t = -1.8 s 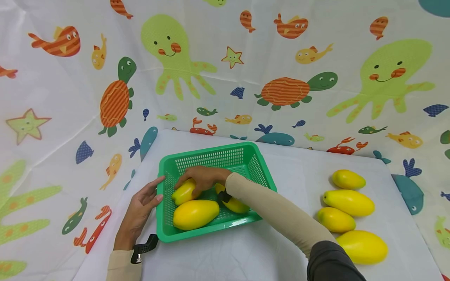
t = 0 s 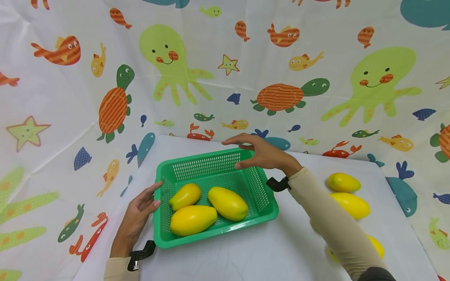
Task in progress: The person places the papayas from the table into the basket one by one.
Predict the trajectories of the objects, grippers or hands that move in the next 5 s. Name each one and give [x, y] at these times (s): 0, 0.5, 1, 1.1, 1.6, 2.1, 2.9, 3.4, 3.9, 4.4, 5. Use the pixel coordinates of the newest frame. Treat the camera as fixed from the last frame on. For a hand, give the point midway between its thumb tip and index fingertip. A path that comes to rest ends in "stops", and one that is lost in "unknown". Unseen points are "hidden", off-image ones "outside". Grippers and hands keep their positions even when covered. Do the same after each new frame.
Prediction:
small yellow papaya: [344, 183] [344, 183] [344, 183] [344, 183] [344, 183] [344, 183] [344, 183] [344, 183] [341, 179] [342, 170] [325, 159]
right hand: [226, 156] [257, 145] [287, 145] [292, 145] [312, 148] [326, 154] [337, 169] [339, 178] [336, 179] [337, 171] [320, 160]

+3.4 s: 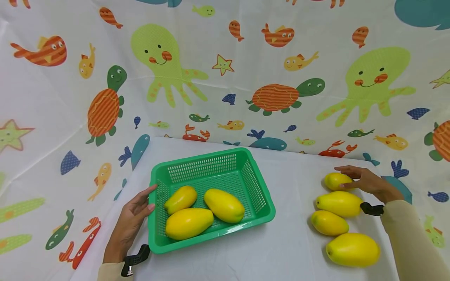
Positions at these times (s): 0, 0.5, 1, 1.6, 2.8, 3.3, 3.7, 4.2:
small yellow papaya: [339, 182] [338, 181] [338, 172] [321, 161] [276, 156] [252, 158] [238, 163] [222, 170]
right hand: [335, 178] [332, 179] [333, 171] [316, 160] [269, 156] [246, 159] [231, 164] [214, 172]

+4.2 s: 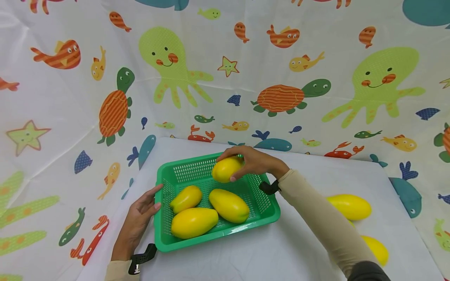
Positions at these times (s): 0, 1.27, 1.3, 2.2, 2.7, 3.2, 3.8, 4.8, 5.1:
small yellow papaya: [227, 169] [207, 184] [207, 184] [204, 193] stops
right hand: [219, 172] [199, 188] [199, 188] [197, 197] [197, 198] [201, 194] [223, 176] [290, 165] [307, 168]

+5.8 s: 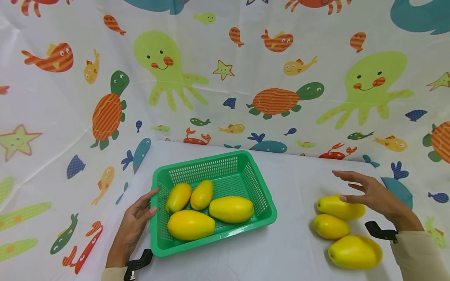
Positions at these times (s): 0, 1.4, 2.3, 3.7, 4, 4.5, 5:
long yellow papaya: [341, 207] [340, 204] [318, 182] [256, 174] [244, 169] [227, 174] [221, 175]
right hand: [334, 185] [337, 201] [316, 182] [253, 172] [241, 168] [223, 171] [217, 173]

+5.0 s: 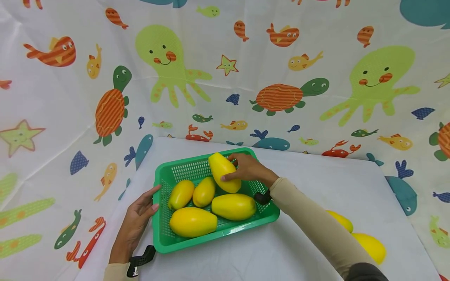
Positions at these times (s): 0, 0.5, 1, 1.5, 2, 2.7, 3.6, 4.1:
long yellow papaya: [224, 173] [224, 176] [222, 179] stops
right hand: [220, 170] [220, 174] [218, 177] [223, 173] [247, 162] [281, 165] [318, 190] [325, 211]

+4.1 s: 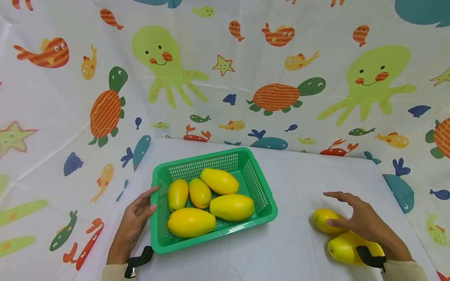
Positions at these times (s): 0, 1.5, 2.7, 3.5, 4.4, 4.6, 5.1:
small yellow papaya: [330, 221] [320, 209] [282, 181] [253, 171] [238, 168] stops
right hand: [322, 209] [313, 207] [278, 177] [248, 167] [233, 166] [231, 167] [229, 166]

